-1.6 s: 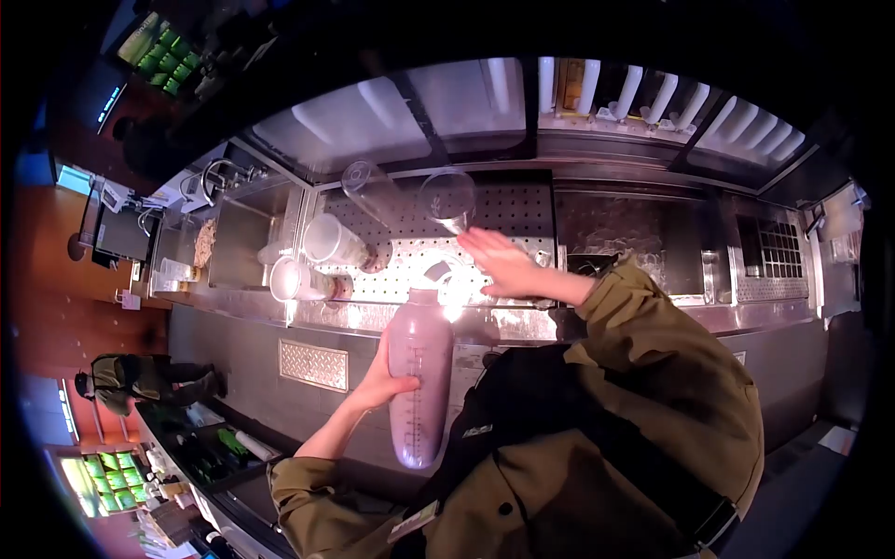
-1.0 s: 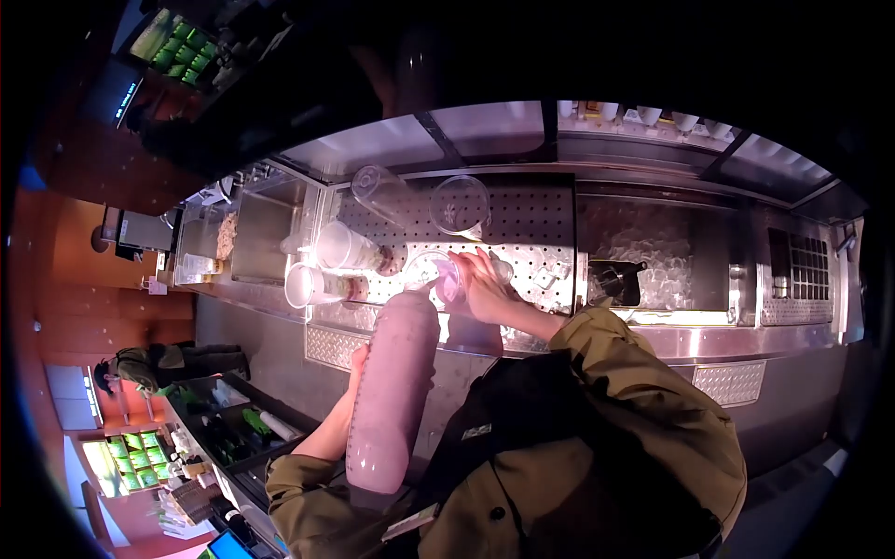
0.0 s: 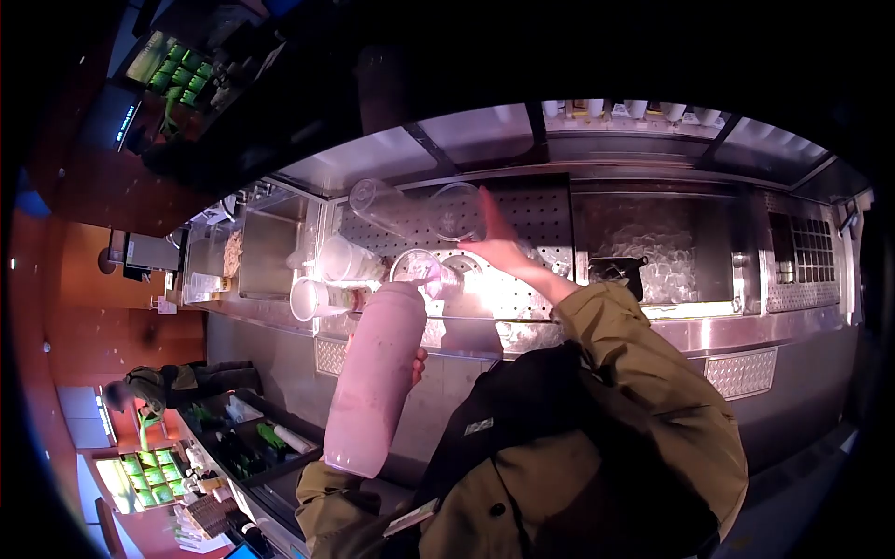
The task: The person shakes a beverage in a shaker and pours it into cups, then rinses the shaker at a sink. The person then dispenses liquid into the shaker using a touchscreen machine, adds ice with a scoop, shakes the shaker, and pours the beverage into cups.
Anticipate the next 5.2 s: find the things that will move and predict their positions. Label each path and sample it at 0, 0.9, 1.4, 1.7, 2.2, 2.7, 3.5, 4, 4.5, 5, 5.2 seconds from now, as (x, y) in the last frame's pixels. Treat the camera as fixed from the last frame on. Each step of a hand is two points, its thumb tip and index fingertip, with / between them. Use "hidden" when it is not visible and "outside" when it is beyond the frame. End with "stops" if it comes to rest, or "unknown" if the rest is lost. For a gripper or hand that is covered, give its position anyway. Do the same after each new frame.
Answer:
clear graduated shaker body: (369, 395) (373, 402) (397, 401) (410, 387) (408, 415) (400, 419) (392, 421) (386, 417) stops
clear domed shaker lid: (399, 299) (405, 302) (402, 306) (403, 305) (439, 332) (452, 326) (441, 326) stops
clear plastic cup: (457, 212) (478, 279) (473, 282) (469, 283) (463, 296) (467, 296) (463, 301) stops
left hand: (358, 324)/(411, 331) (352, 328)/(414, 339) (370, 347)/(414, 347) (385, 362)/(404, 345) (400, 385)/(421, 354) (402, 346)/(453, 363) (398, 343)/(442, 368) (386, 331)/(436, 359) (385, 338)/(422, 361) (389, 340)/(420, 361) (399, 350)/(419, 367)
right hand: (457, 246)/(484, 185) (495, 304)/(496, 249) (496, 307)/(492, 255) (492, 307)/(484, 255) (481, 321)/(474, 267) (481, 323)/(482, 273) (481, 324)/(480, 277) (484, 335)/(479, 274) (486, 331)/(476, 275) stops

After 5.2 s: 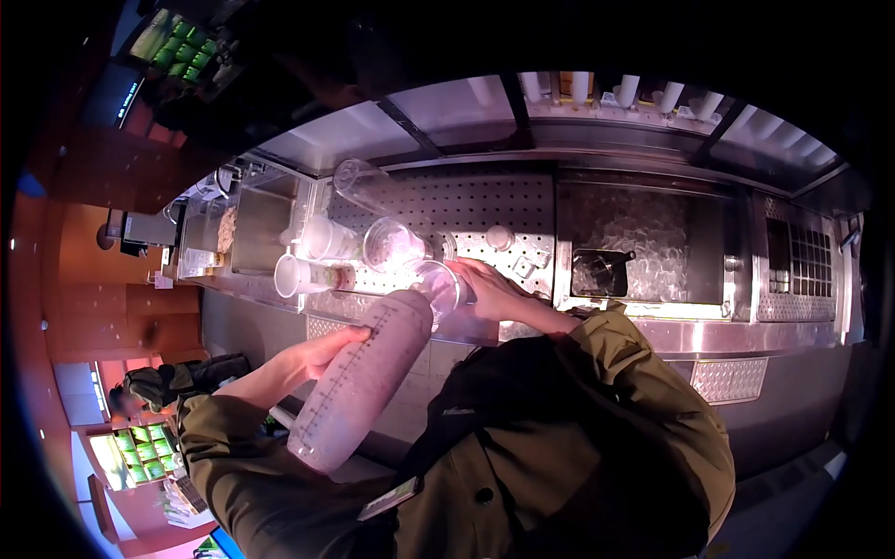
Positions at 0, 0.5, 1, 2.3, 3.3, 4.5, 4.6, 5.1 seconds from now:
clear graduated shaker body: (352, 391) (351, 393) (361, 393) (343, 359) (323, 351) (362, 398) (358, 398) (332, 383)
clear domed shaker lid: (408, 306) (407, 313) (401, 316) (370, 271) (358, 269) (402, 319) (402, 318) (394, 305)
left hand: (367, 329)/(389, 347) (373, 355)/(387, 328) (378, 377)/(384, 316) (331, 303)/(359, 308) (324, 297)/(351, 305) (369, 371)/(387, 323) (367, 366)/(391, 323) (351, 332)/(373, 340)
right hand: (460, 312)/(450, 262) (465, 308)/(448, 264) (462, 309)/(447, 265) (472, 296)/(453, 252) (430, 241)/(415, 231) (470, 268)/(451, 260) (468, 269)/(449, 261) (467, 261)/(448, 255)

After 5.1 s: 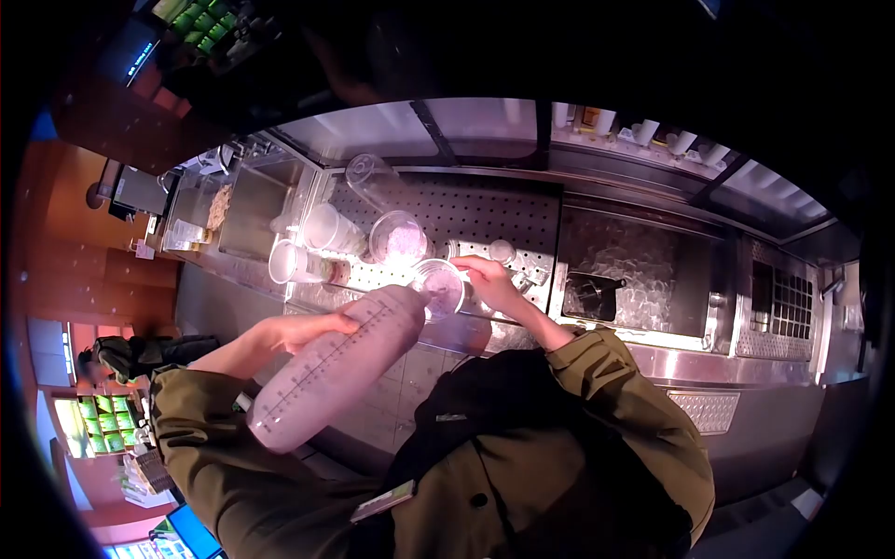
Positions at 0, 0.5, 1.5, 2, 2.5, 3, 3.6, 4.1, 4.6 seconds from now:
clear graduated shaker body: (329, 376) (329, 383) (331, 342) (303, 318) (301, 314) (353, 321) (345, 302) (331, 302) (329, 298)
clear domed shaker lid: (401, 303) (393, 309) (370, 261) (367, 253) (357, 246) (352, 251) (374, 221) (398, 216) (396, 215)
left hand: (358, 325)/(373, 336) (355, 357)/(371, 311) (337, 298)/(353, 274) (334, 271)/(352, 269) (326, 274)/(336, 244) (354, 318)/(330, 265) (352, 297)/(321, 229) (351, 291)/(349, 225) (350, 294)/(348, 223)
right hand: (471, 270)/(453, 262) (469, 272)/(452, 264) (438, 234)/(420, 218) (433, 230)/(414, 218) (431, 230)/(412, 217) (408, 222)/(408, 209) (370, 182)/(369, 195) (399, 176)/(405, 202) (393, 177)/(404, 204)

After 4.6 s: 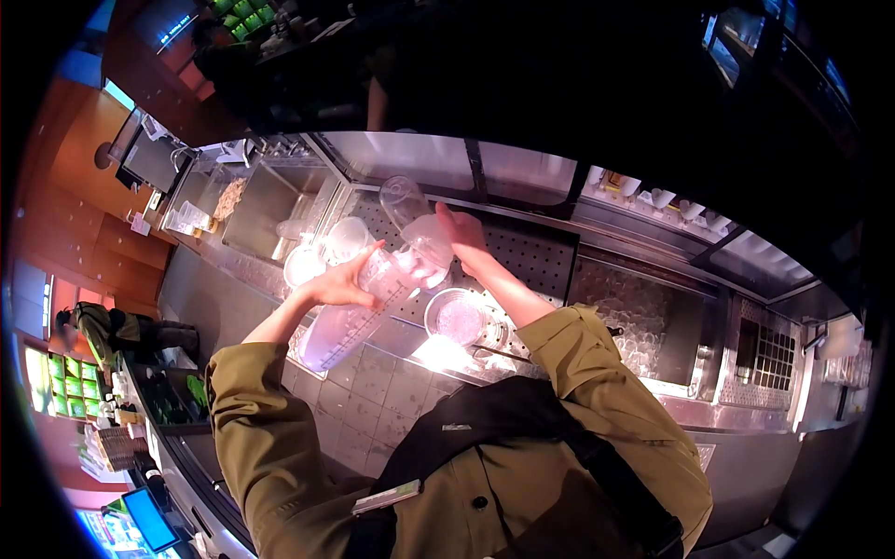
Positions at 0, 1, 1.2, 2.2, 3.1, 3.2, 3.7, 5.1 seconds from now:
clear graduated shaker body: (352, 310) (387, 353) (382, 353) (376, 351) (380, 339) (401, 295) (489, 234) (480, 223)
clear domed shaker lid: (429, 240) (468, 295) (464, 298) (467, 296) (458, 266) (461, 213) (485, 168) (484, 176)
clear plastic cup: (422, 268) (422, 268) (422, 268) (422, 268) (422, 268) (422, 268) (422, 268) (418, 287)
clear plastic cup: (456, 317) (456, 317) (456, 317) (456, 317) (456, 317) (456, 317) (456, 317) (479, 311)
left hand: (376, 310)/(380, 241) (405, 364)/(417, 284) (408, 365)/(417, 284) (407, 361)/(422, 280) (402, 345)/(399, 249) (411, 310)/(384, 193) (513, 239)/(453, 170) (419, 313)/(437, 255)
right hand: (435, 204)/(437, 231) (488, 261)/(476, 273) (484, 264)/(475, 271) (489, 261)/(478, 270) (480, 240)/(461, 240) (471, 201)/(453, 178) (477, 228)/(508, 149) (487, 338)/(471, 272)

